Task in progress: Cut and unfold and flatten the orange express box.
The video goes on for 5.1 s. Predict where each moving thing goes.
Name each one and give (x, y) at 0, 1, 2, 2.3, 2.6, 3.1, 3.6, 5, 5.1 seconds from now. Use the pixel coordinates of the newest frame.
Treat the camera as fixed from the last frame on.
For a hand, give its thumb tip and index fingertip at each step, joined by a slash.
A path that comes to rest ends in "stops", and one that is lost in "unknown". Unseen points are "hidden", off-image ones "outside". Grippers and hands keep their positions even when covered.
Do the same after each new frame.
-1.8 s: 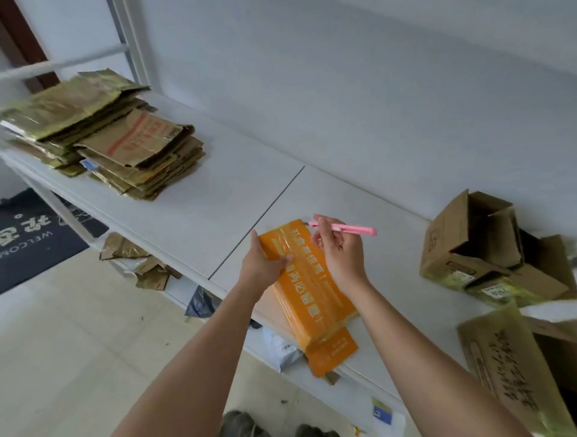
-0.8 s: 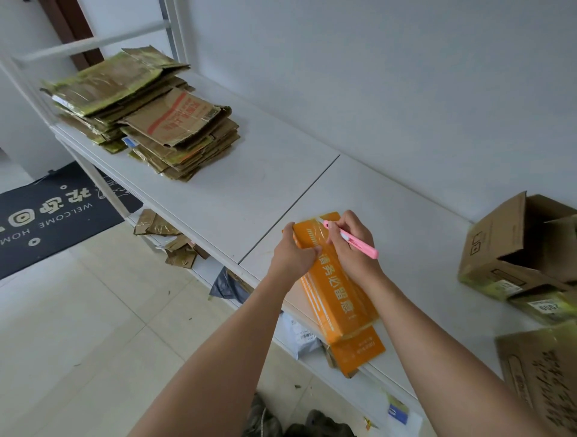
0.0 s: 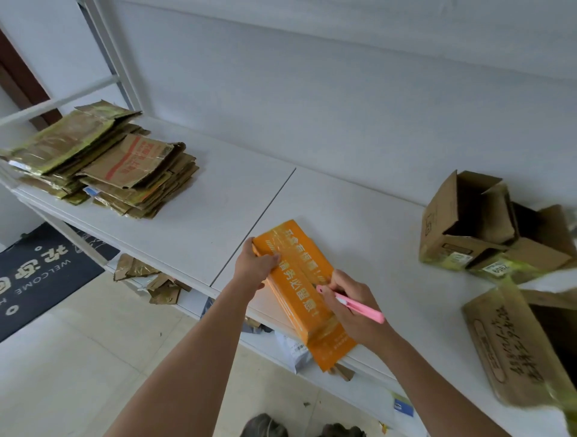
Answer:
orange express box: (299, 284) (314, 292) (336, 284) (335, 284) (335, 285) (336, 286) (333, 286) (292, 244) (286, 255)
pink utility knife: (353, 305) (508, 338) (509, 324) (508, 326) (517, 356) (526, 341) (532, 354) (458, 349) (453, 344)
left hand: (276, 254)/(254, 239) (282, 265)/(260, 259) (344, 300)/(329, 253) (342, 298)/(328, 252) (343, 302)/(328, 255) (344, 303)/(328, 254) (343, 300)/(328, 254) (294, 235)/(268, 241) (281, 235)/(262, 252)
right hand: (320, 286)/(333, 298) (422, 310)/(420, 322) (415, 294)/(413, 301) (407, 294)/(409, 305) (402, 313)/(405, 326) (409, 300)/(412, 310) (415, 308)/(417, 317) (366, 296)/(369, 304) (363, 292)/(366, 299)

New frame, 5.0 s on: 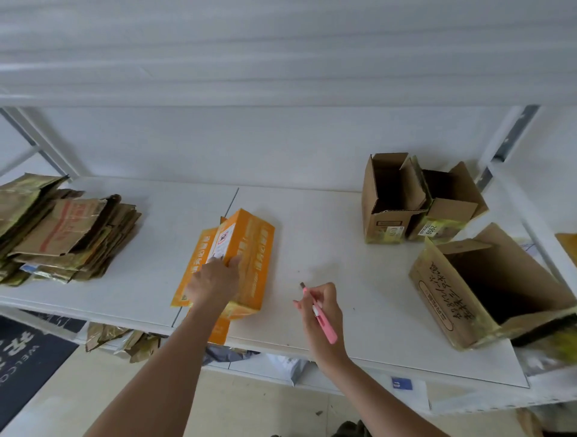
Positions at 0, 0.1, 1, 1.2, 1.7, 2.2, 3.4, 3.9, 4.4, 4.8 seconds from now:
orange express box: (236, 263) (234, 275) (263, 292) (263, 289) (265, 288) (265, 288) (262, 288) (241, 295) (236, 295) (234, 295)
pink utility knife: (320, 315) (314, 312) (325, 306) (337, 279) (335, 276) (333, 304) (322, 295) stops
left hand: (234, 254)/(214, 267) (222, 257)/(211, 279) (274, 289)/(251, 250) (267, 296)/(250, 251) (265, 291)/(253, 250) (264, 294)/(253, 251) (268, 278)/(251, 254) (235, 276)/(207, 280) (229, 280)/(212, 281) (227, 278)/(207, 280)
right hand: (307, 291)/(311, 297) (302, 288)/(306, 294) (315, 282)/(317, 291) (326, 264)/(327, 270) (319, 263)/(323, 269) (317, 289)/(322, 300) (310, 255)/(306, 241) (258, 283)/(264, 264) (240, 279)/(258, 266) (226, 280)/(249, 271)

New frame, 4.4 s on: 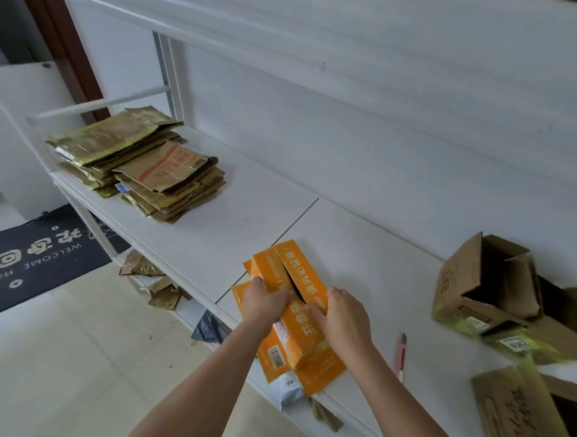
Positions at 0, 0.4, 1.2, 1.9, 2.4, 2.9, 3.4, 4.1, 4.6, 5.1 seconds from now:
pink utility knife: (401, 357) (401, 357) (401, 357) (401, 357) (401, 357) (401, 357) (401, 357) (389, 383) (369, 344) (338, 362)
left hand: (291, 289)/(273, 282) (289, 287)/(269, 278) (291, 285)/(267, 275) (291, 285)/(268, 274) (300, 301)/(282, 287) (296, 302)/(278, 285) (296, 301)/(277, 286) (301, 302)/(288, 260) stops
right hand: (305, 296)/(324, 291) (292, 291)/(314, 291) (301, 287)/(317, 296) (302, 294)/(317, 299) (304, 299)/(324, 276) (305, 302)/(312, 288) (306, 305)/(312, 289) (388, 374)/(384, 365) (340, 323)/(339, 321) (319, 335)/(322, 339)

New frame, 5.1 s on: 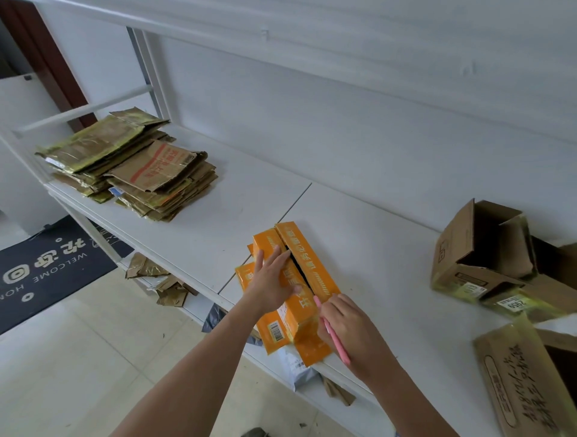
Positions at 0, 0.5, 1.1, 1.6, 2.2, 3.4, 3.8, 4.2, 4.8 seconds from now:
orange express box: (294, 287) (297, 287) (290, 282) (301, 281) (304, 285) (282, 279) (291, 289) (271, 270) (270, 307)
pink utility knife: (333, 332) (385, 346) (359, 333) stops
left hand: (300, 283)/(286, 245) (301, 282)/(288, 244) (298, 285)/(272, 258) (293, 284)/(276, 264) (299, 283)/(273, 246) (247, 259)/(220, 232) (254, 277)/(238, 255) (197, 262)/(213, 254) (210, 314)/(206, 304)
right hand: (318, 313)/(322, 316) (364, 326)/(366, 327) (298, 283)/(311, 260) (347, 269)/(338, 277) (328, 290)/(347, 267) (328, 255)/(303, 246) (303, 294)/(344, 254) (326, 300)/(289, 280) (286, 343)/(282, 304)

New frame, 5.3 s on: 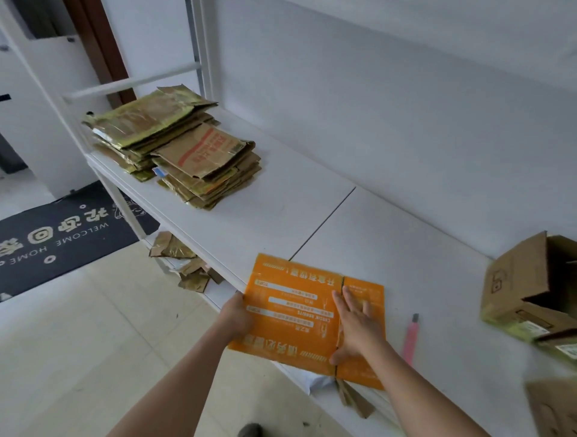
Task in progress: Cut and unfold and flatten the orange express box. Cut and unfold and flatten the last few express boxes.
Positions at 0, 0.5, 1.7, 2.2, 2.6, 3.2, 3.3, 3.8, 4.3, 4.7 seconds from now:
orange express box: (308, 317) (303, 295) (150, 127) (158, 126) (162, 129) (158, 124) (151, 114) (154, 108) stops
left hand: (250, 314)/(249, 299) (240, 297)/(240, 292) (70, 143)/(61, 140) (117, 124)/(104, 117) (131, 143)/(140, 119) (126, 134)/(139, 120) (125, 122)/(140, 101) (202, 182)/(220, 147) (316, 358)/(361, 318) (420, 362)/(468, 331)
right hand: (325, 358)/(337, 287) (331, 344)/(370, 312) (155, 131)/(169, 116) (170, 120)/(186, 111) (143, 127)/(159, 113) (135, 130)/(154, 113) (135, 120)/(151, 104) (217, 196)/(249, 185) (364, 403)/(420, 403) (490, 432)/(553, 432)

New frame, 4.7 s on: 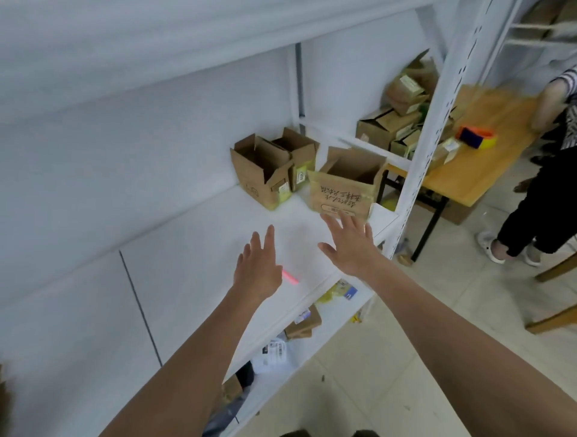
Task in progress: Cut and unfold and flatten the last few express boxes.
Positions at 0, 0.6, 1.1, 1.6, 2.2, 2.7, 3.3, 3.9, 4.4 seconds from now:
pink utility knife: (289, 277) (289, 277) (289, 277) (289, 277) (289, 277) (289, 277) (243, 240) (199, 267) (200, 277)
brown cardboard box with black lettering: (346, 185) (345, 179) (257, 242) (203, 313) (219, 321) (218, 312) stops
left hand: (279, 263)/(267, 223) (313, 240)/(294, 215) (236, 267)/(253, 273) (199, 299)/(192, 320) (209, 319)/(210, 323) (206, 311)/(206, 317) (206, 307)/(205, 317) (205, 312)/(209, 321) (204, 311)/(209, 321)
right hand: (320, 240)/(324, 210) (359, 195)/(348, 180) (304, 216)/(295, 212) (232, 270)/(240, 280) (212, 280)/(195, 271) (239, 253)/(225, 253) (232, 244)/(235, 240) (178, 280)/(179, 280) (180, 287)/(179, 288)

